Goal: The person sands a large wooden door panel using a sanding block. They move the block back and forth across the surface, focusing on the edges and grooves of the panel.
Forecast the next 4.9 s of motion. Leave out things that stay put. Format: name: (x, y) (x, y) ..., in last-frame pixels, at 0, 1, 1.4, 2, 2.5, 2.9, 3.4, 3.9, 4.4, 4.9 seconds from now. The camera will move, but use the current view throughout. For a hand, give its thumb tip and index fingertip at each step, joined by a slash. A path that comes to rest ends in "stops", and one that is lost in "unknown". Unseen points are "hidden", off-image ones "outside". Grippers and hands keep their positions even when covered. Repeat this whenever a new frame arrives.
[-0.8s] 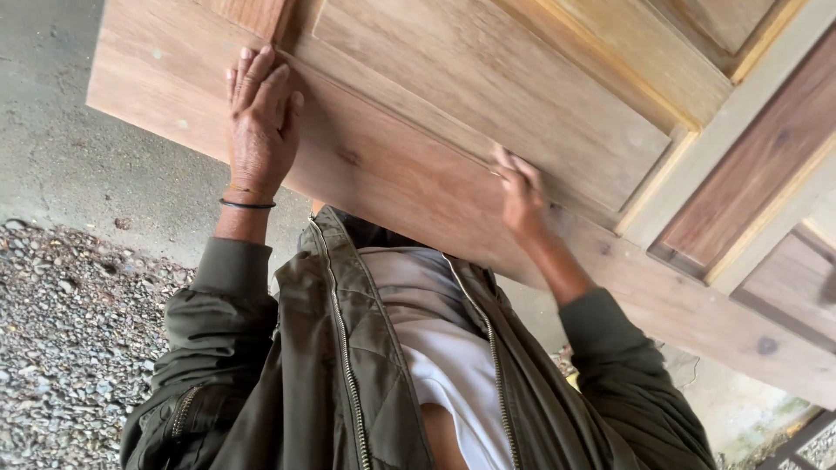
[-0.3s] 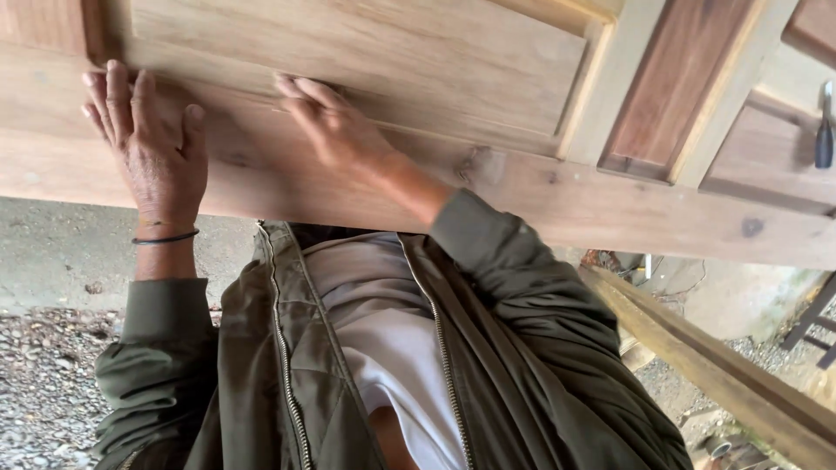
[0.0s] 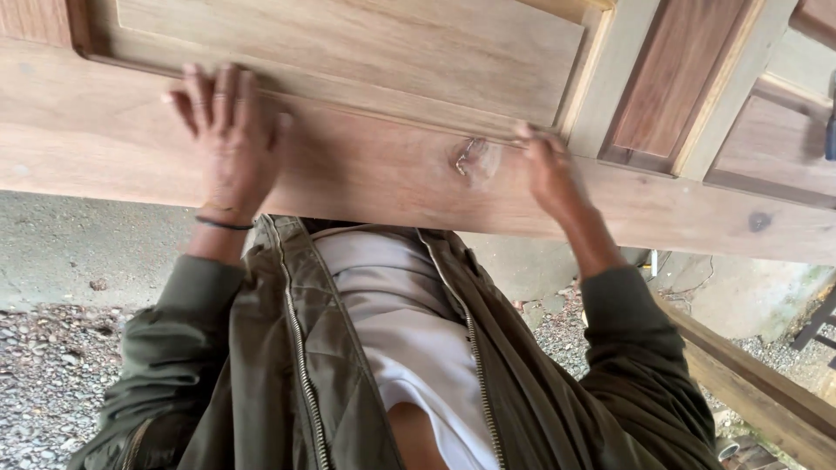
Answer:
folded red and white sandpaper: (524, 131) (405, 139) (170, 107) (167, 87) (167, 29) outside outside outside outside outside
left hand: (290, 113)/(255, 72) (206, 131)/(160, 70) (44, 129)/outside outside outside outside outside outside outside outside
right hand: (529, 158)/(519, 131) (413, 151)/(414, 149) (176, 146)/(156, 104) (176, 121)/(162, 84) (152, 20)/(170, 16) outside outside outside outside outside

